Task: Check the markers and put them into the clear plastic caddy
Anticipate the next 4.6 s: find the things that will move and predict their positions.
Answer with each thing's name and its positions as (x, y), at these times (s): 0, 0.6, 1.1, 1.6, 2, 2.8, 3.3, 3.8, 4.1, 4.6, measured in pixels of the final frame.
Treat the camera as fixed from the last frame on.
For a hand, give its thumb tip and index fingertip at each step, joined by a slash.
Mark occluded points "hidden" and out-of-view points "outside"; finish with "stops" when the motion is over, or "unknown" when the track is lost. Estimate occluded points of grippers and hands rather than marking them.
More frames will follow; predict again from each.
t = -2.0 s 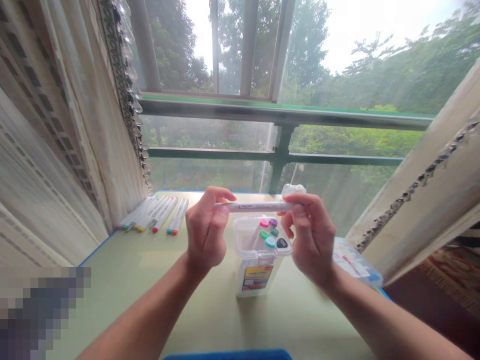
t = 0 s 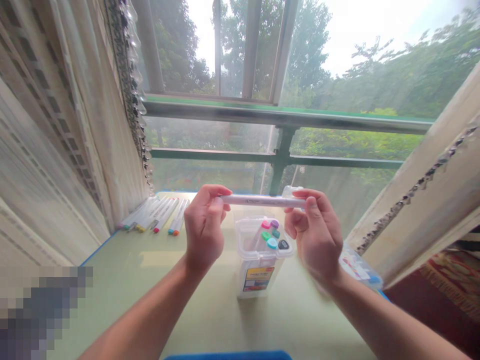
left hand: (218, 199)/(229, 197) (228, 193)/(229, 200) (224, 191)/(229, 201) (223, 197)/(228, 198) (223, 200)/(230, 198) (223, 198)/(231, 200) (228, 197)/(235, 202) (226, 202)/(232, 200) (221, 200)/(233, 200) (234, 199)/(236, 202)
right hand: (308, 197)/(295, 197) (294, 199)/(291, 198) (299, 198)/(292, 198) (296, 193)/(288, 195) (297, 195)/(292, 196) (294, 198)/(290, 200) (297, 201)/(292, 198) (292, 196)/(286, 199) (299, 194)/(288, 199) (290, 200)/(290, 200)

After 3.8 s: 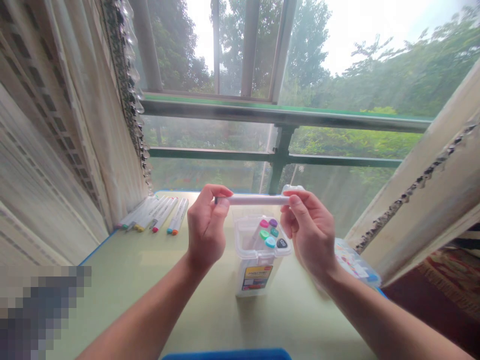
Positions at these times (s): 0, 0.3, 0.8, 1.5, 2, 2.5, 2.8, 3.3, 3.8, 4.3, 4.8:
white marker with dark blue ends: (255, 200) (259, 200) (260, 202) (259, 201) (255, 197) (242, 198) (249, 195) (254, 202) (254, 203) (247, 191) (256, 194)
left hand: (224, 201)/(230, 199) (220, 199)/(232, 199) (233, 198)/(234, 201) (229, 203)/(232, 200) (240, 203)/(239, 193) (243, 202)/(237, 192) (227, 188)/(223, 184) (230, 188)/(228, 196) (235, 187)/(228, 200) (226, 179)/(217, 191) (249, 199)/(238, 193)
right hand: (291, 195)/(285, 197) (297, 193)/(287, 197) (289, 198)/(289, 199) (291, 199)/(288, 196) (276, 200)/(276, 193) (276, 204)/(276, 196) (282, 196)/(278, 189) (281, 215)/(278, 200) (280, 216)/(278, 206) (285, 199)/(282, 190) (279, 193)/(277, 189)

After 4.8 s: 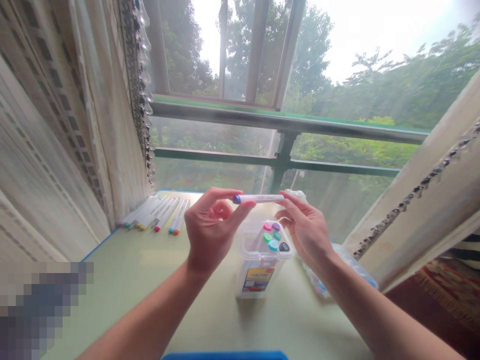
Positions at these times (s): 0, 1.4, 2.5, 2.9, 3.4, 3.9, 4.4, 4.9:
white marker with dark blue ends: (259, 198) (260, 188) (264, 193) (271, 194) (272, 180) (273, 185) (269, 199) (261, 214)
left hand: (254, 202)/(243, 196) (235, 186)/(228, 180) (233, 190)/(232, 193) (237, 199)/(237, 199) (223, 197)/(234, 198) (222, 198)/(234, 199) (232, 205)/(239, 205) (238, 211)/(243, 215)
right hand: (281, 197)/(279, 194) (295, 195)/(295, 188) (300, 195)/(299, 188) (303, 190)/(303, 182) (312, 145)/(307, 148) (297, 131)/(299, 145) (282, 149)/(283, 160) (264, 196)/(268, 190)

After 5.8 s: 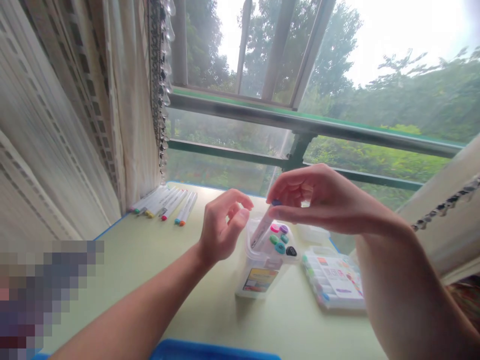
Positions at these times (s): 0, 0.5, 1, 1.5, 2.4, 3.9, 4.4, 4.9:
white marker with dark blue ends: (263, 228) (260, 237) (261, 242) stops
right hand: (271, 225)/(272, 213) (269, 234)/(267, 226) (264, 235)/(266, 240) (273, 234)/(269, 239) (269, 198)/(277, 202) (264, 189)/(287, 201) (258, 191)/(283, 204) (257, 191)/(281, 204)

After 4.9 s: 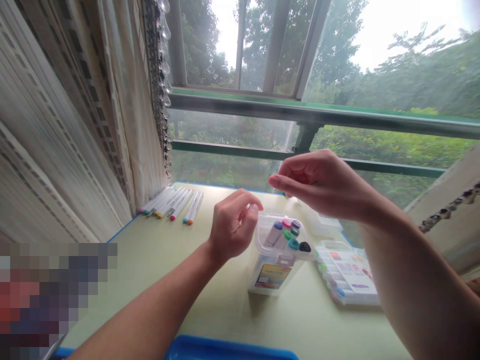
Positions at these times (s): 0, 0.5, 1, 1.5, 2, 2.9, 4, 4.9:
white marker with orange ends: (197, 207) (197, 207) (197, 207) (197, 207) (197, 207) (198, 207) (231, 207) (250, 168)
left hand: (256, 204)/(261, 217) (257, 204)/(261, 217) (253, 202)/(258, 211) (231, 202)/(233, 203) (228, 212)/(223, 212) (218, 212)/(222, 211) (222, 212)/(225, 215) (240, 186)/(244, 190)
right hand: (263, 185)/(289, 197) (264, 187)/(288, 199) (266, 187)/(283, 198) (266, 188)/(286, 198) (265, 190)/(284, 201) (264, 192)/(281, 203) (264, 191)/(283, 200) (268, 168)/(268, 149)

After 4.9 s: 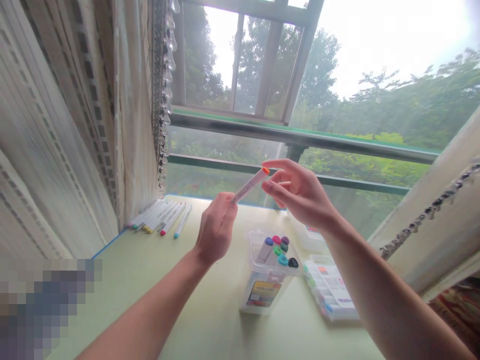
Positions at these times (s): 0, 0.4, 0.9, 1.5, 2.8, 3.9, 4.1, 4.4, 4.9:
white marker with orange ends: (245, 191) (256, 196) (268, 193) (270, 191) (273, 201) (282, 224) stops
left hand: (234, 203)/(238, 206) (244, 209)/(244, 205) (246, 212)/(247, 209) (247, 213)/(248, 207) (233, 204)/(244, 193) (239, 206)/(248, 211) (238, 207)/(247, 209) stops
right hand: (259, 189)/(260, 170) (267, 180)/(267, 184) (281, 161)/(285, 184) (289, 154)/(284, 173) (307, 193)/(296, 209) (319, 237)/(298, 239) (318, 237)/(298, 235) (314, 233)/(299, 229) (316, 231)/(301, 225)

